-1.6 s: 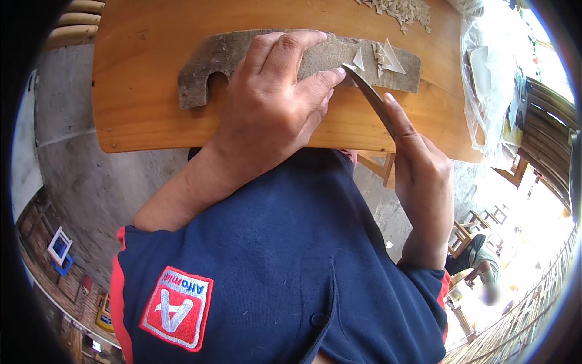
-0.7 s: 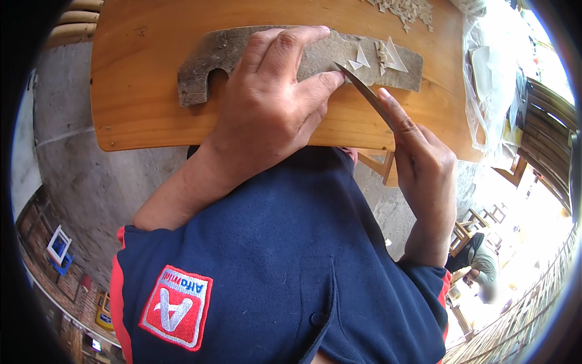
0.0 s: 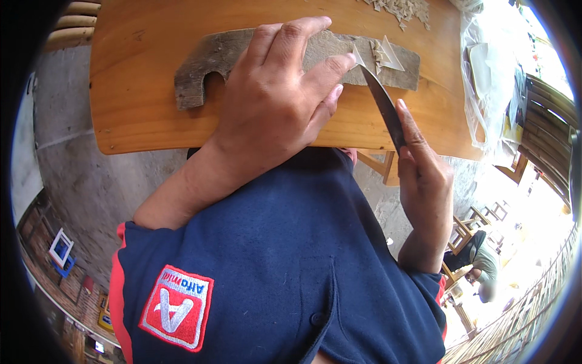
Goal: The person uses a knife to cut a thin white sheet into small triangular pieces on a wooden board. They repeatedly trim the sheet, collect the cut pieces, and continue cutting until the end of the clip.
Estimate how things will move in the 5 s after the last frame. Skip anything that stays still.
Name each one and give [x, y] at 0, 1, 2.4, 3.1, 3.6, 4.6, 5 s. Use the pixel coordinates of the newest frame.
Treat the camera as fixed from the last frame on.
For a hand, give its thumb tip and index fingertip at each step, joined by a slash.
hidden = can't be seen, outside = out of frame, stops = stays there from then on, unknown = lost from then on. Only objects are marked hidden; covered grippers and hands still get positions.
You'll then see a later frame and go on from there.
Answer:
kitchen knife: [387, 109] [375, 104] [353, 108] [383, 102] [388, 103] [378, 85] [378, 82]
left hand: [326, 85]/[347, 62] [326, 89]/[346, 69] [356, 52]/[357, 41] [352, 42]/[347, 35] [354, 47]/[347, 39] [324, 92]/[346, 64] [322, 88]/[344, 63]
right hand: [408, 152]/[397, 103] [396, 150]/[384, 99] [362, 151]/[369, 95] [402, 146]/[393, 98] [406, 143]/[396, 96] [404, 123]/[385, 79] [408, 120]/[386, 80]

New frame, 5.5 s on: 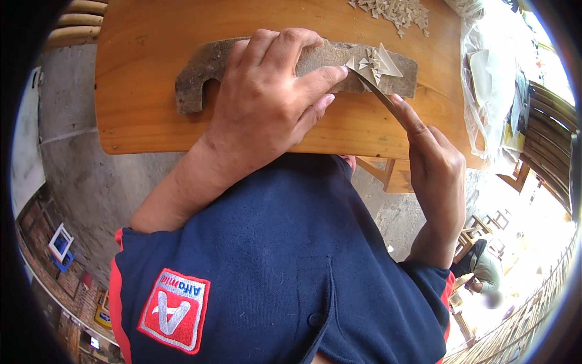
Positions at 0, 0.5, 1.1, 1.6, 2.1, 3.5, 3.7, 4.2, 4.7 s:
kitchen knife: [385, 100] [370, 104] [361, 103] [360, 100] [377, 122] [378, 106] [368, 100] [367, 94] [371, 91]
right hand: [415, 140]/[395, 99] [386, 150]/[377, 95] [371, 150]/[370, 95] [368, 154]/[369, 93] [380, 170]/[386, 115] [389, 148]/[383, 98] [388, 143]/[376, 97] [396, 136]/[374, 91] [406, 130]/[378, 87]

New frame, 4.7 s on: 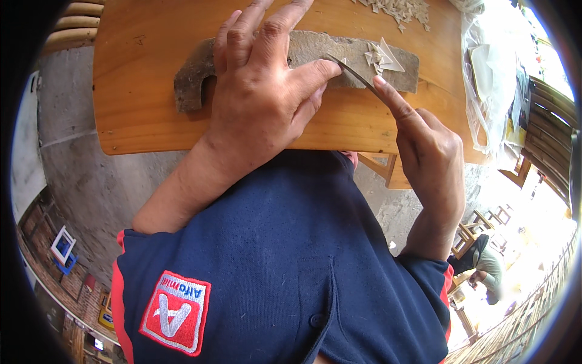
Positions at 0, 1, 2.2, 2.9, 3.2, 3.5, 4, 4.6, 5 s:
kitchen knife: [369, 86] [391, 83] [415, 114] [411, 113] [388, 108] [373, 105] [378, 106] [361, 91] [360, 90]
small white triangular piece: hidden hidden hidden [372, 42] [329, 58] [339, 58] [338, 67] [342, 69] [343, 66]
left hand: [298, 79]/[314, 66] [303, 67]/[318, 48] [369, 53]/[366, 38] [374, 43]/[372, 36] [323, 62]/[322, 57] [338, 63]/[329, 56] [320, 82]/[327, 67] [314, 85]/[337, 74] [313, 85]/[337, 74]
right hand: [406, 125]/[377, 82] [412, 119]/[403, 79] [414, 138]/[426, 109] [410, 140]/[424, 107] [393, 135]/[402, 99] [380, 133]/[386, 93] [382, 138]/[390, 95] [383, 134]/[369, 85] [383, 139]/[368, 87]

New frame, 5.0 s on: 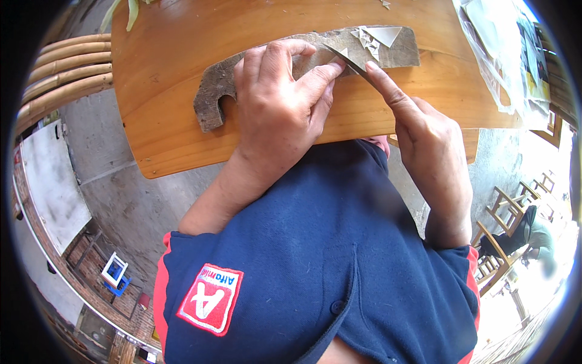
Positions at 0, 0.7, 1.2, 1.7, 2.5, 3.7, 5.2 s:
kitchen knife: [364, 75] [381, 95] [369, 83] [375, 81] [391, 82] [384, 81] [377, 89]
left hand: [318, 81]/[336, 65] [318, 84]/[326, 66] [316, 80]/[331, 64] [316, 82]/[332, 66] [314, 84]/[332, 64] [317, 85]/[335, 70] [335, 75]/[349, 53]
right hand: [401, 118]/[369, 69] [413, 134]/[392, 91] [409, 123]/[377, 79] [417, 117]/[380, 75] [422, 113]/[393, 73] [426, 104]/[389, 73] [392, 130]/[383, 74]

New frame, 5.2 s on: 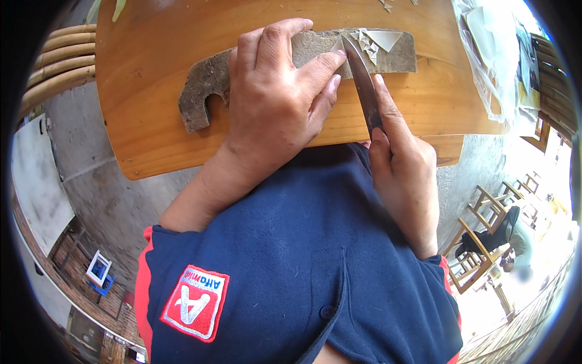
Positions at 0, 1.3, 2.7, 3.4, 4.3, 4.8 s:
kitchen knife: [366, 92] [373, 96] [356, 79] [376, 86] [375, 88] [371, 83]
left hand: [323, 76]/[340, 54] [319, 64]/[328, 35] [312, 66]/[329, 49] [316, 65]/[327, 42] [315, 67]/[334, 48] [310, 66]/[330, 48]
right hand: [379, 135]/[374, 77] [385, 143]/[382, 87] [374, 136]/[373, 70] [394, 130]/[382, 77] [400, 132]/[383, 84] [396, 130]/[379, 77]

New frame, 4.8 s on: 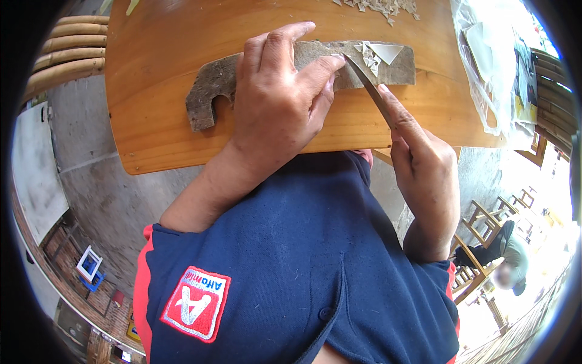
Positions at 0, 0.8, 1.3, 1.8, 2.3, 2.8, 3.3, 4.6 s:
kitchen knife: [374, 93] [370, 95] [368, 97] [370, 95] [364, 95] [375, 93] [349, 101] [401, 106]
large white triangular sheet: [387, 52] [387, 52] [387, 52] [387, 52] [387, 52] [387, 52] [387, 52] [343, 44]
left hand: [318, 74]/[338, 59] [316, 74]/[336, 58] [313, 71]/[330, 53] [315, 73]/[335, 58] [319, 75]/[335, 60] [317, 74]/[332, 55] [309, 70]/[323, 43] [330, 40]/[326, 32]
right hand: [395, 138]/[381, 87] [392, 139]/[377, 88] [388, 145]/[377, 96] [387, 135]/[376, 86] [380, 135]/[370, 85] [387, 133]/[381, 84] [376, 145]/[360, 96] [406, 138]/[409, 101]

